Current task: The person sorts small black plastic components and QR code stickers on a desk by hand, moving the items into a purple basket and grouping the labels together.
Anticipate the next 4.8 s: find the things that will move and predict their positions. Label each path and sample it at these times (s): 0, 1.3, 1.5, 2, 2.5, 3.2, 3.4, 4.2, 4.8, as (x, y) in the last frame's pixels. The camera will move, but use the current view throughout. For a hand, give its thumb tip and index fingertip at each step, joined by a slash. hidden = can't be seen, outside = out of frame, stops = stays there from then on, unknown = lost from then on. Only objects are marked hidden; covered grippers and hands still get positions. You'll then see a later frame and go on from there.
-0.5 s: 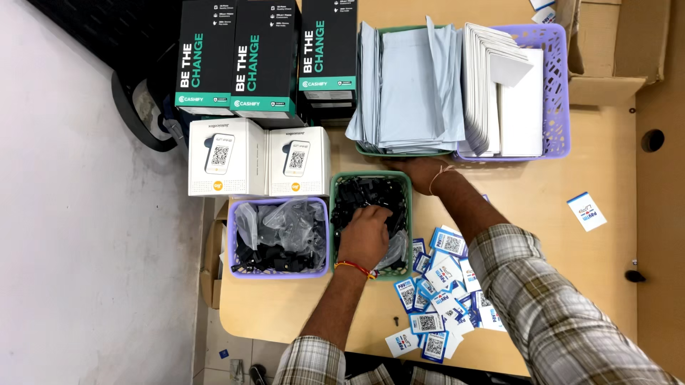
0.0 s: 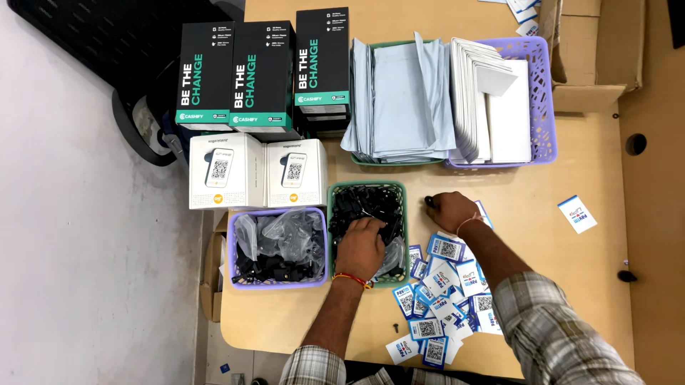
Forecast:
purple basket of white envelopes: (500, 104) (500, 104) (500, 104) (500, 104) (510, 141) (487, 221) (483, 216) (477, 216) (477, 216)
single white and blue QR sticker: (577, 214) (590, 221) (503, 236) hidden hidden hidden hidden hidden hidden
bunch of blue and white QR stickers: (445, 299) (467, 313) (462, 315) (461, 313) (457, 317) (444, 328) (445, 328) (441, 323) (435, 315)
left hand: (377, 237)/(382, 224) (435, 327)/(443, 297) (443, 322)/(439, 275) (440, 330)/(434, 291) (431, 354)/(426, 325) (418, 359)/(413, 337) (413, 357)/(407, 336) (416, 351)/(407, 307) (429, 345)/(415, 299)
right hand: (425, 207)/(435, 209) (548, 242)/(589, 215) (479, 264)/(499, 232) (525, 186)/(527, 162) (533, 225)/(515, 213) (446, 296)/(438, 259) (476, 287)/(479, 278) (466, 328)/(493, 288) (440, 323)/(459, 292)

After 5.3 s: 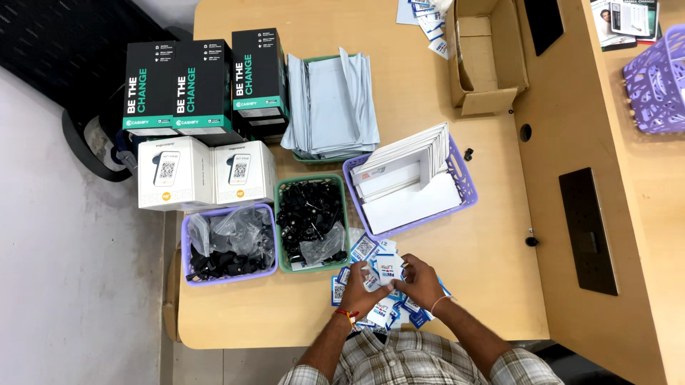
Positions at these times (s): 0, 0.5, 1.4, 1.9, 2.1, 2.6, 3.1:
bunch of blue and white QR stickers: (385, 274) (381, 299) (375, 315) (377, 316) (376, 316) (376, 299) (379, 305)
left hand: (390, 288)/(366, 264) (375, 283)/(388, 280) (379, 322)/(389, 305) (386, 314)/(394, 307) (359, 291)/(388, 299) (368, 298)/(372, 268) (372, 277)/(392, 282)
right hand: (393, 284)/(399, 267) (373, 337)/(376, 272) (374, 352)/(366, 299) (377, 347)/(368, 293) (379, 347)/(369, 291) (379, 323)/(384, 266) (369, 340)/(370, 277)

